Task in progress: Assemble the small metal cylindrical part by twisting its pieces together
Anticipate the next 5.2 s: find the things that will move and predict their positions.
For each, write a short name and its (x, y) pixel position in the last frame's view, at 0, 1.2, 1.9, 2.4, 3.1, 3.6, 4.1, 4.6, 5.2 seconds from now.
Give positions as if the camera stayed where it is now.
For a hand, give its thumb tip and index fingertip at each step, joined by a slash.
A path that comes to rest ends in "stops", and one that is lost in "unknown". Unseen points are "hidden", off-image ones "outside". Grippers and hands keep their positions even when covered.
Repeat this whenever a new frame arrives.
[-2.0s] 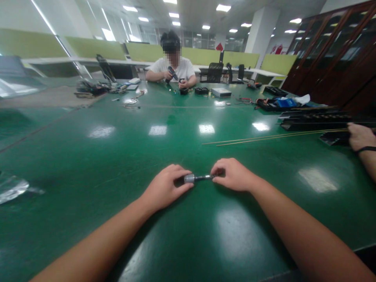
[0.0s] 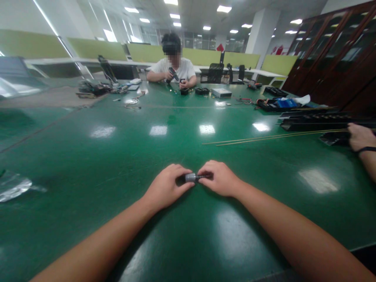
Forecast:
right hand: (200, 180)/(199, 179) (207, 181)/(205, 179) (212, 179)/(210, 177) (205, 180)/(202, 179) (200, 184)/(198, 177) (201, 182)/(201, 180) (204, 182)/(203, 181) (206, 181)/(204, 180) (208, 181)/(207, 179)

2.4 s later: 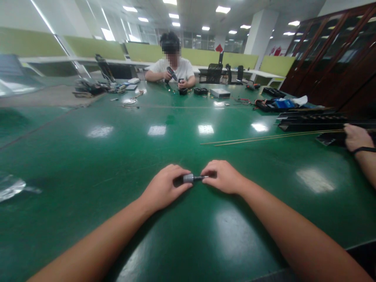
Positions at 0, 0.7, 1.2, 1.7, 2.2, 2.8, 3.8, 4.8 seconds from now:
right hand: (203, 181)/(201, 179) (198, 184)/(197, 178) (199, 182)/(199, 181) (202, 182)/(201, 181) (204, 182)/(203, 180) (207, 181)/(205, 180) (196, 185)/(194, 178) (199, 182)/(197, 180)

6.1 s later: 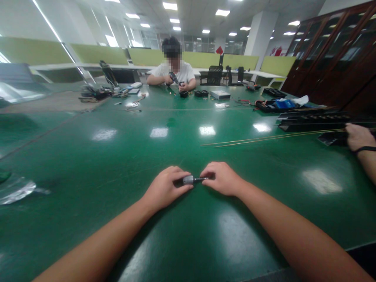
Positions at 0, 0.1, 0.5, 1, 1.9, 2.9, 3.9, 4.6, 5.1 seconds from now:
right hand: (203, 182)/(201, 180) (204, 182)/(202, 180) (206, 182)/(204, 180) (211, 181)/(208, 179) (205, 178)/(204, 177) (197, 183)/(196, 181) (201, 183)/(199, 181) (204, 183)/(201, 181) (205, 182)/(203, 181)

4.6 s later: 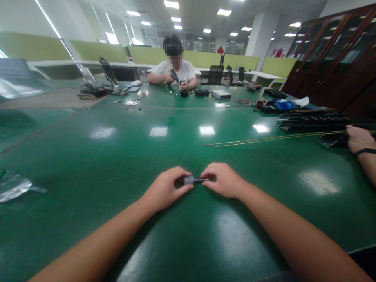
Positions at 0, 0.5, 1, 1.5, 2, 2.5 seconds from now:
right hand: (204, 183)/(202, 182) (206, 183)/(203, 181) (207, 183)/(205, 181) (209, 183)/(206, 181) (214, 181)/(210, 179) (195, 187)/(194, 182)

